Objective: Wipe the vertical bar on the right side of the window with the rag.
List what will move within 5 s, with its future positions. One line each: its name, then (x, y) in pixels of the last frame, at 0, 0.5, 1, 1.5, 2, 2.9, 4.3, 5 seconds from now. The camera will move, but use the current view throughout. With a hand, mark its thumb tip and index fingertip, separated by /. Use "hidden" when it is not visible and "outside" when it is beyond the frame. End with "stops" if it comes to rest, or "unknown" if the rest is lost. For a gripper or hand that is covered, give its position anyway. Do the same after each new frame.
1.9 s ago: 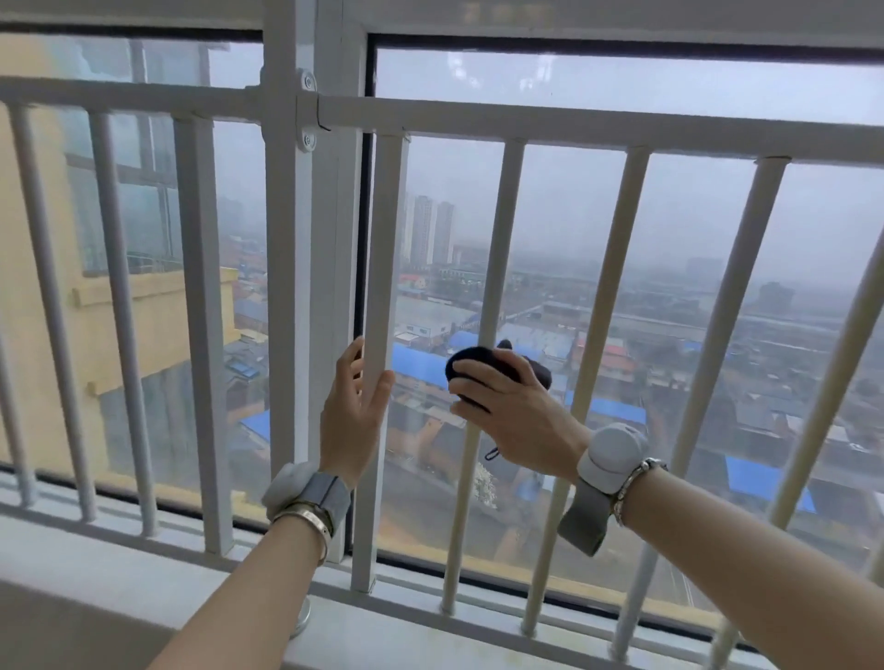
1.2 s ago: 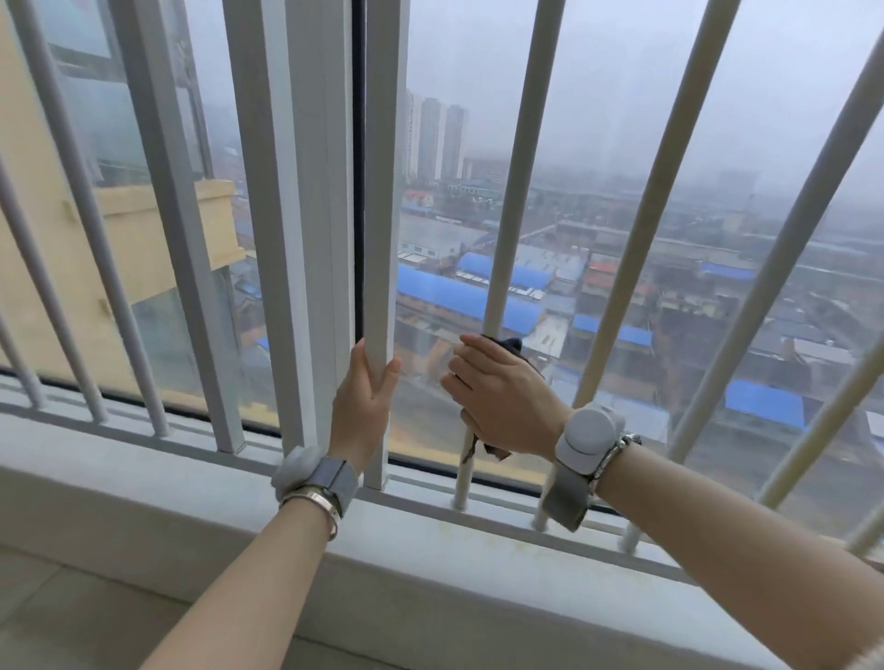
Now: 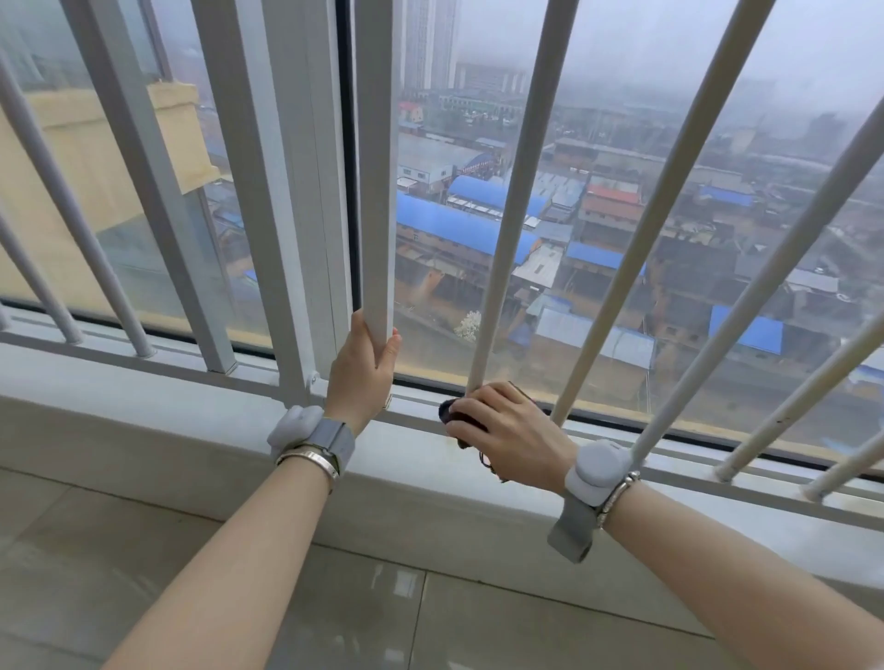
black rag: (470, 419) (479, 408) (496, 446) (544, 418) (641, 241) outside (658, 157) (609, 271)
left hand: (398, 330)/(380, 314) (397, 330)/(381, 315) (397, 330)/(379, 313) (395, 334)/(358, 290) (555, 95)/(514, 49) outside (558, 107)/(555, 93) (514, 277)/(513, 264)
right hand: (475, 413)/(461, 418) (469, 428)/(445, 413) (474, 451)/(480, 409) (561, 438)/(551, 398) (684, 229)/(683, 194) outside (637, 172)/(696, 119) (597, 276)/(607, 243)

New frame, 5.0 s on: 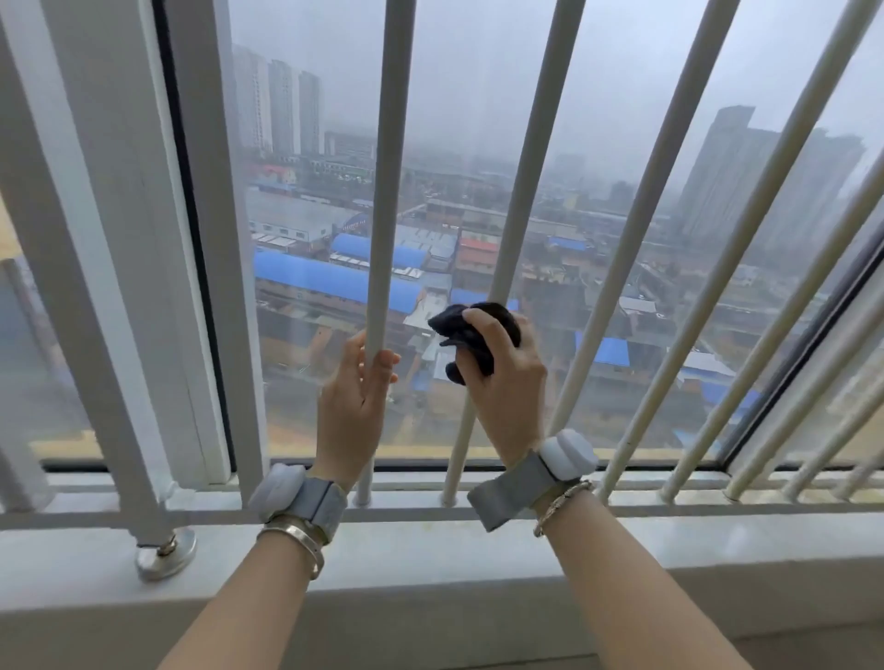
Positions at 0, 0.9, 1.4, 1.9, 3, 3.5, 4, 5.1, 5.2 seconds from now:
black rag: (472, 336) (439, 472) (482, 477) (485, 486) (559, 502) (596, 468) (545, 457) (790, 276) (836, 220)
left hand: (386, 351)/(385, 336) (373, 407)/(382, 401) (351, 436)/(352, 408) (476, 423)/(477, 409) (476, 424)/(474, 408) (478, 426)/(475, 412) (477, 425)/(473, 411) (682, 167)/(649, 115) (659, 169)/(650, 119)
right hand: (463, 341)/(467, 312) (432, 477)/(432, 458) (498, 482)/(479, 460) (505, 501)/(491, 477) (555, 531)/(553, 479) (589, 472)/(621, 448) (556, 484)/(531, 442) (815, 309)/(829, 227) (869, 259)/(869, 168)

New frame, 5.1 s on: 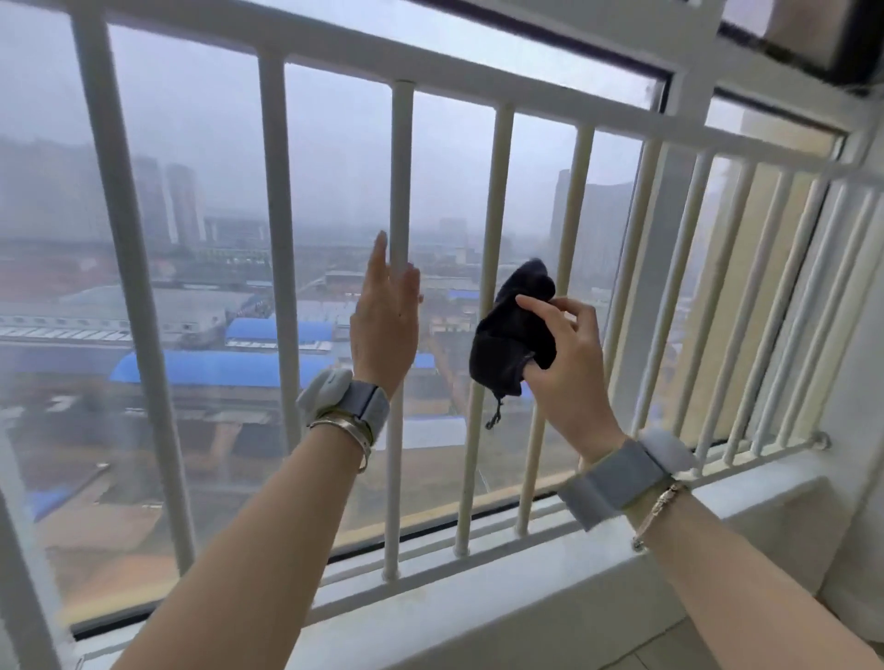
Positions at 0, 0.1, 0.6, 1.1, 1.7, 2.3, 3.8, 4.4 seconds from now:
black rag: (511, 334) (524, 292) (512, 175) (495, 259) (506, 210) (482, 278) (476, 437) (473, 438)
left hand: (410, 268)/(382, 231) (399, 269)/(387, 232) (403, 268)/(396, 238) (402, 268)/(397, 253) (407, 266)/(410, 257) (405, 266)/(402, 258) (409, 333)/(391, 297) (400, 432)/(398, 416)
right hand: (535, 356)/(521, 297) (553, 316)/(528, 256) (537, 165)/(511, 121) (511, 262)/(481, 206) (520, 188)/(484, 169) (497, 239)/(470, 225) (461, 450)/(460, 438) (467, 435)/(453, 439)

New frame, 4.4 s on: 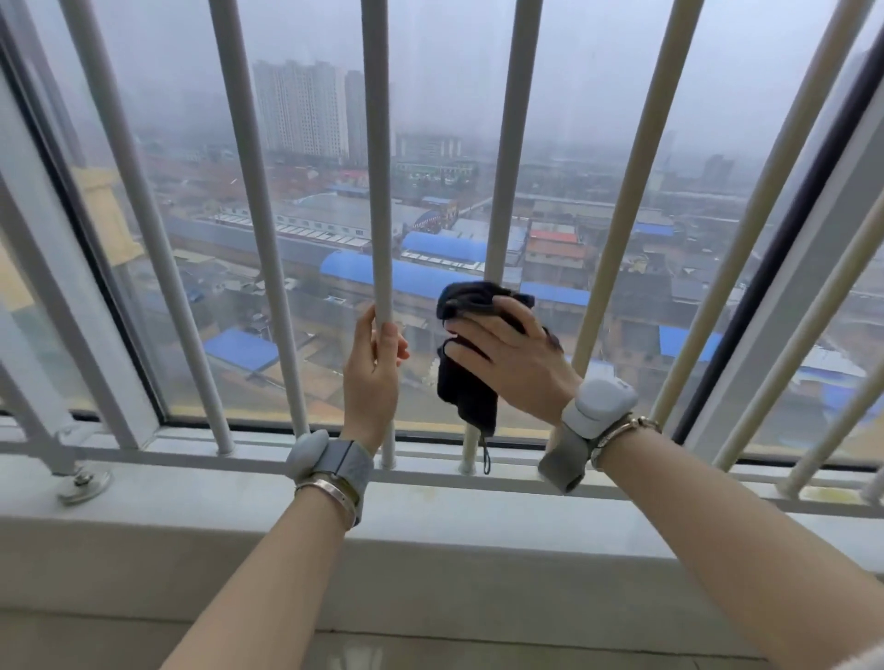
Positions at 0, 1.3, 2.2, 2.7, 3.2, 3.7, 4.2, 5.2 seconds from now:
black rag: (478, 351) (471, 458) (662, 121) (709, 77) outside (665, 198) (619, 351) (583, 438)
left hand: (387, 322)/(392, 305) (387, 378)/(381, 341) (659, 71)/(631, 56) (735, 6)/outside outside (673, 124)/(642, 135) (617, 299)/(599, 299) (586, 412)/(564, 378)
right hand: (469, 344)/(455, 346) (476, 490)/(455, 486) (801, 141)/(851, 108) (798, 95)/(803, 109) (794, 95)/(802, 111) (754, 174)/(783, 149) (695, 300)/(708, 289) (668, 377)/(676, 367)

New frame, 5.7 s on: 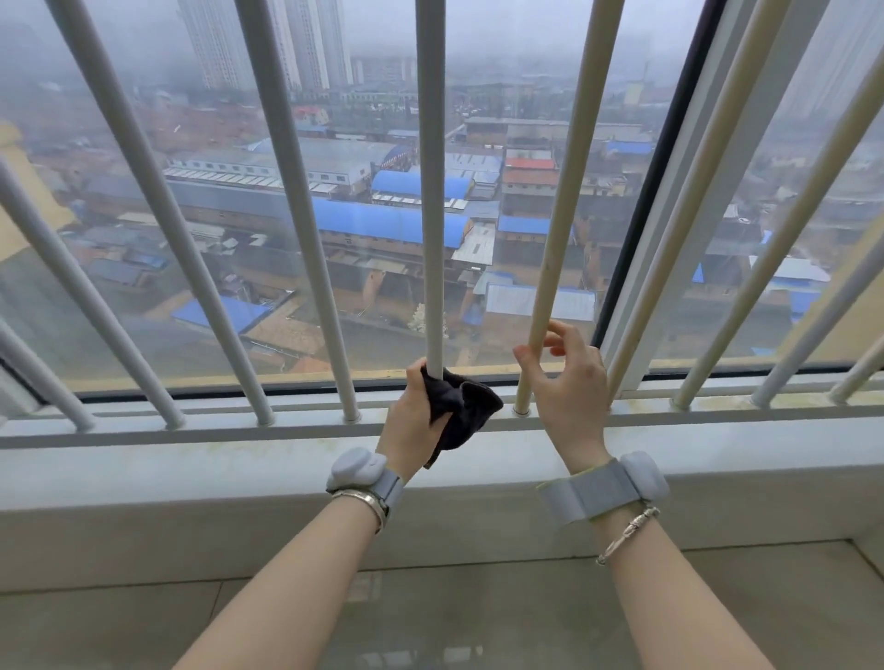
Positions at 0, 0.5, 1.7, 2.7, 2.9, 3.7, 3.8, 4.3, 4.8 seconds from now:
black rag: (459, 407) (413, 414) (474, 430) (408, 471) (366, 444) (384, 463) (402, 454) (615, 247) outside
left hand: (458, 400)/(434, 363) (408, 400)/(413, 347) (448, 454)/(467, 402) (399, 487)/(406, 441) (356, 460)/(361, 423) (365, 444)/(382, 426) (390, 423)/(408, 400) (461, 210)/(470, 155) outside
right hand: (516, 344)/(535, 327) (520, 349)/(538, 322) (530, 344)/(538, 322) (431, 443)/(417, 420) (380, 422)/(378, 405) (401, 442)/(398, 410) (396, 448)/(422, 391) (622, 231)/(649, 180) outside

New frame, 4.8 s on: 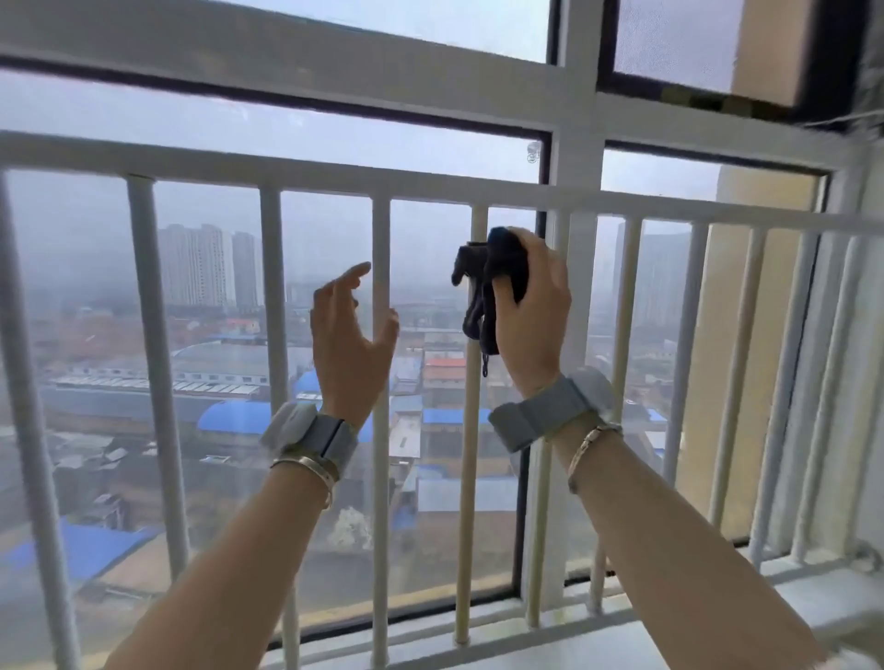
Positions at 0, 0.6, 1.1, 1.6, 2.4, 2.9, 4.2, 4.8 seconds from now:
black rag: (490, 285) (454, 293) (453, 332) (458, 358) (462, 550) (451, 629) (585, 446) (555, 245)
left hand: (390, 308)/(367, 265) (389, 296)/(368, 239) (391, 340)/(358, 293) (398, 387)/(388, 369) (384, 515)/(391, 511) (385, 517)/(390, 511) (490, 385)/(454, 355) (480, 350)/(466, 309)
right hand: (502, 269)/(509, 236) (450, 276)/(451, 262) (457, 318)/(454, 302) (458, 338)/(459, 321) (455, 536)/(448, 516) (452, 624)/(442, 602) (589, 435)/(576, 411) (562, 236)/(545, 225)

